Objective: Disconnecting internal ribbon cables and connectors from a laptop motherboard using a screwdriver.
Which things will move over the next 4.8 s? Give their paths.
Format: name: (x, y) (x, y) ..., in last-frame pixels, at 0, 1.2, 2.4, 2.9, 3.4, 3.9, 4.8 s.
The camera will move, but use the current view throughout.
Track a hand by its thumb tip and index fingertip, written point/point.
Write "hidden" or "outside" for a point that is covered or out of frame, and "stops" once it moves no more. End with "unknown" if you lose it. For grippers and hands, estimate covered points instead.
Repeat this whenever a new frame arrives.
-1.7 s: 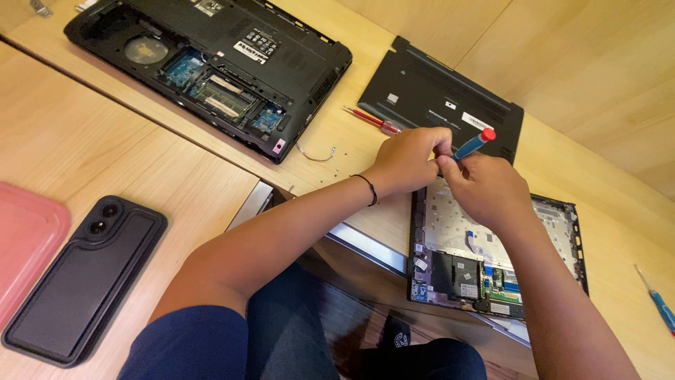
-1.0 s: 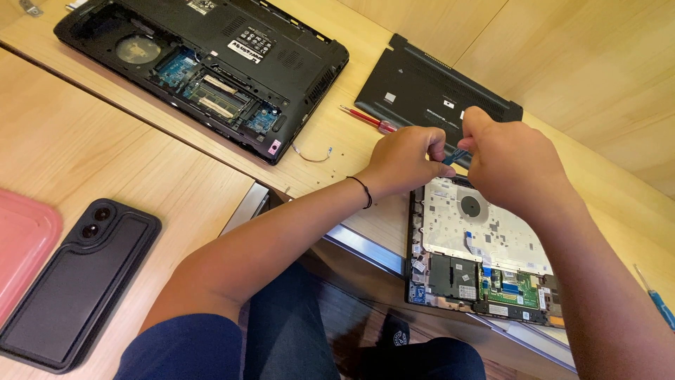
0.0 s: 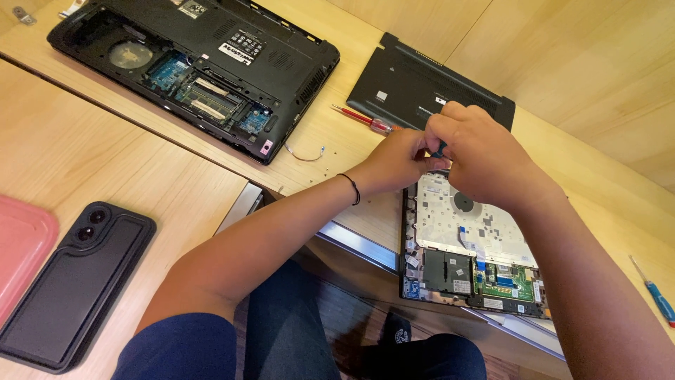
blue screwdriver with red cap: (438, 151) (376, 125) (351, 133) stops
red screwdriver: (373, 123) (509, 164) (463, 172) (433, 167) (435, 168) (450, 165) (453, 156)
left hand: (441, 163)/(438, 163) (347, 128)/(371, 118) (394, 195)/(411, 186) (397, 202)/(403, 197) (403, 194)/(405, 190) (401, 197)/(404, 195) (444, 160)/(446, 165)
right hand: (449, 154)/(439, 152) (504, 169)/(499, 170) (470, 176)/(460, 182) (445, 161)/(454, 167) (458, 160)/(474, 168) (475, 164)/(470, 166) (464, 144)/(467, 147)

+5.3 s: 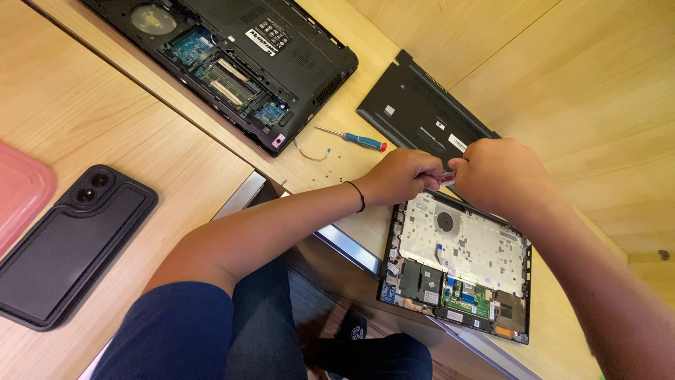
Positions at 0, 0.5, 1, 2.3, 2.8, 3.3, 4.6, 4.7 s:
red screwdriver: (445, 177) (450, 172) (448, 179) (451, 176) (455, 180) (441, 176) (504, 223) (488, 210)
left hand: (436, 179)/(438, 183) (445, 182)/(445, 179) (447, 189)/(448, 184) (444, 188)/(439, 178) (433, 182)/(442, 180) (441, 190)/(433, 173) (400, 219)/(418, 215) (403, 219)/(419, 218)
right hand: (457, 163)/(467, 174) (468, 176)/(466, 177) (453, 172)/(460, 174) (470, 155)/(478, 172) (491, 198)/(460, 181) (456, 185)/(441, 180) (516, 227)/(529, 222) (498, 211)/(508, 205)

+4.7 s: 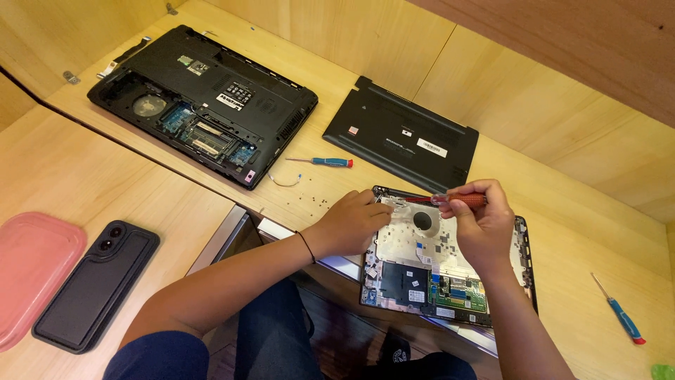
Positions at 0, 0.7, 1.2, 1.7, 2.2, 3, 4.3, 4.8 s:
red screwdriver: (445, 201) (431, 190) (430, 187) (408, 172) (408, 177) (402, 177) (636, 344) (618, 341)
left hand: (374, 224)/(389, 221) (375, 222)/(391, 220) (384, 230)/(389, 232) (378, 231)/(387, 235) (377, 231)/(388, 233) (378, 228)/(388, 231) (382, 242)/(395, 240) (389, 230)/(401, 215)
right hand: (454, 200)/(462, 192) (441, 188)/(444, 183) (439, 184)/(443, 180) (403, 151)/(427, 163) (408, 166)/(419, 168) (400, 156)/(417, 169) (644, 370)/(650, 359) (647, 373)/(629, 352)

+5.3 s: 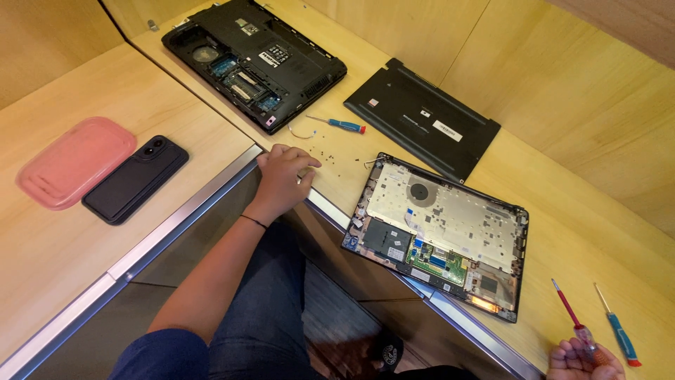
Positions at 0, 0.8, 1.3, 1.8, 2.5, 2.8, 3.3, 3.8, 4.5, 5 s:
red screwdriver: (583, 335) (582, 344) (475, 337) (450, 334) (452, 332) (460, 325) (457, 312) (452, 266) (439, 239) (434, 234)
left hand: (312, 173)/(319, 169) (334, 174)/(338, 176) (377, 259)/(376, 255) (388, 267)/(389, 268) (396, 273)/(393, 270) (401, 271)/(397, 268) (398, 265)/(397, 260) (377, 238)/(381, 234) (372, 242)/(382, 220) (371, 241)/(380, 221)
right hand: (614, 364)/(601, 348) (599, 375)/(598, 356) (503, 372)/(508, 353) (475, 365)/(484, 349) (465, 353)/(491, 348) (470, 336)/(520, 350) (469, 328)/(511, 336) (462, 268)/(496, 270) (444, 236)/(472, 235) (439, 234)/(465, 230)

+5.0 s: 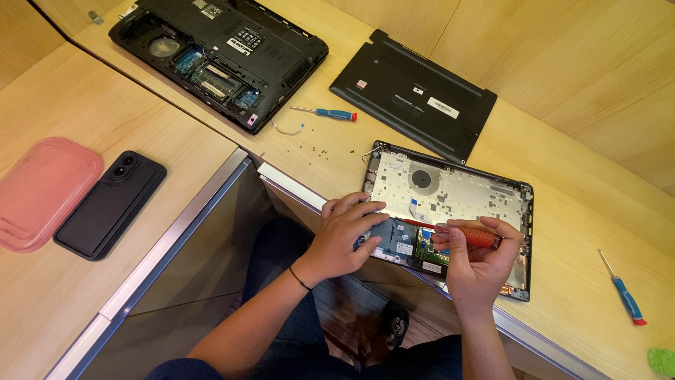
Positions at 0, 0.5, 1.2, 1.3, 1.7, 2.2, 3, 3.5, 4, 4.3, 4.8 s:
red screwdriver: (448, 230) (444, 225) (428, 202) (431, 200) (434, 203) (423, 201) (413, 206) (409, 202) (415, 197) (420, 209) (436, 216)
left hand: (379, 240)/(386, 218) (379, 239)/(385, 221) (418, 225)/(420, 200) (428, 217)/(424, 198) (430, 219)/(432, 207) (424, 213)/(426, 206) (423, 216)/(405, 217) (409, 215)/(418, 199) (415, 213)/(416, 194) (426, 224)/(418, 207) (399, 206)/(415, 204)
right hand: (453, 229)/(481, 224) (445, 224)/(472, 210) (412, 204)/(436, 190) (414, 199)/(438, 189) (424, 208)/(431, 198) (426, 204)/(442, 198) (433, 202)/(441, 202) (444, 214)/(418, 195) (450, 204)/(432, 187) (446, 217)/(431, 207) (438, 218)/(414, 202)

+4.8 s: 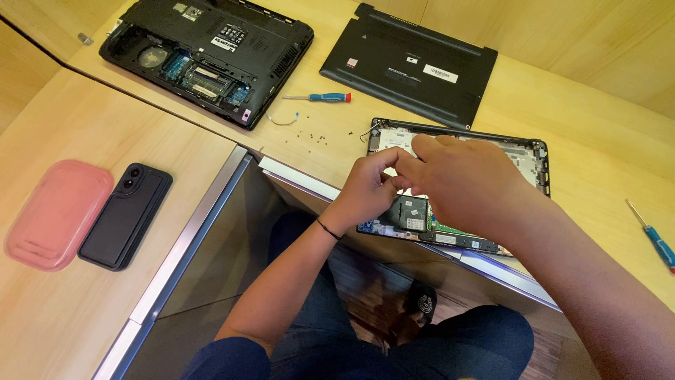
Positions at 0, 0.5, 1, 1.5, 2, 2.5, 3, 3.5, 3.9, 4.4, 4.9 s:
red screwdriver: (439, 185) (455, 191) (472, 196) (594, 226) (561, 254) (533, 272) (531, 270) (526, 270) (524, 254) (509, 225) (495, 207)
left hand: (401, 180)/(416, 176) (416, 176)/(427, 167) (306, 153)/(308, 143) (302, 151)/(308, 154) (395, 214)/(396, 210) (430, 238)/(427, 233) (430, 240)/(427, 236) (428, 241)/(426, 237) (424, 226)/(429, 225) (416, 202)/(427, 196) (419, 217)/(426, 200)
right hand: (442, 186)/(415, 173) (442, 189)/(434, 177) (479, 199)/(491, 197) (612, 229)/(629, 236) (611, 262)/(635, 259) (570, 298)/(609, 294) (571, 295)/(603, 290) (567, 291)/(598, 287) (531, 263)/(584, 262) (516, 222)/(564, 219) (497, 203)/(536, 198)

